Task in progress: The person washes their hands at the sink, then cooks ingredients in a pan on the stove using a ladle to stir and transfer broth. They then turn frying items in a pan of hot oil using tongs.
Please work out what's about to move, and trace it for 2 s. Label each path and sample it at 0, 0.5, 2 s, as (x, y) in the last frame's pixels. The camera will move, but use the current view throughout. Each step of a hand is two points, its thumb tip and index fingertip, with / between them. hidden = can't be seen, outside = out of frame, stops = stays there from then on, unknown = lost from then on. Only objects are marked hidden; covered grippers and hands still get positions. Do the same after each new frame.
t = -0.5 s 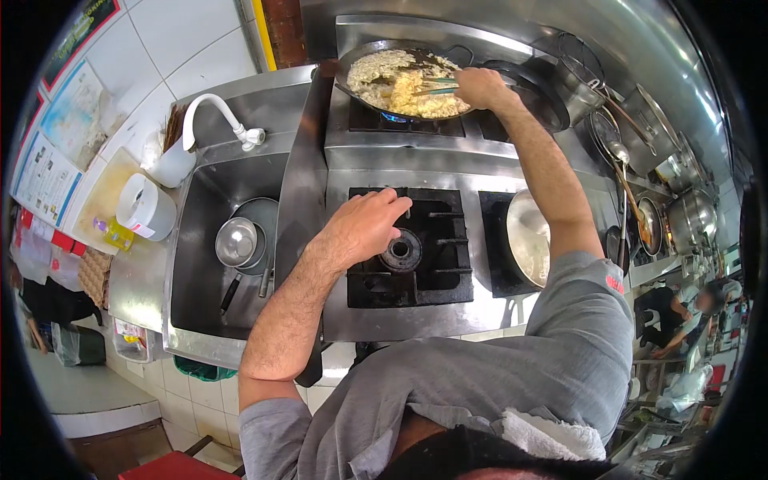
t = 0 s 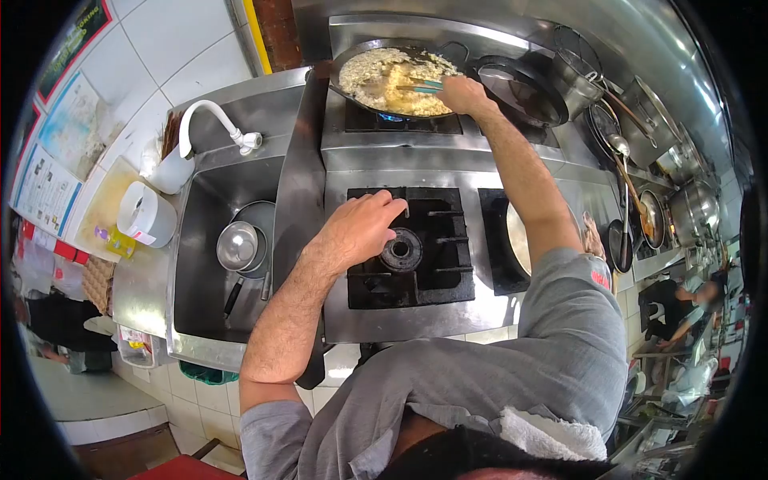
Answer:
teal-handled tongs: (425, 86) (446, 78) (435, 102)
battered fried piece: (397, 84) (389, 79) (400, 65)
right hand: (440, 92)/(449, 87) (478, 85)/(480, 77) (465, 113)/(465, 104)

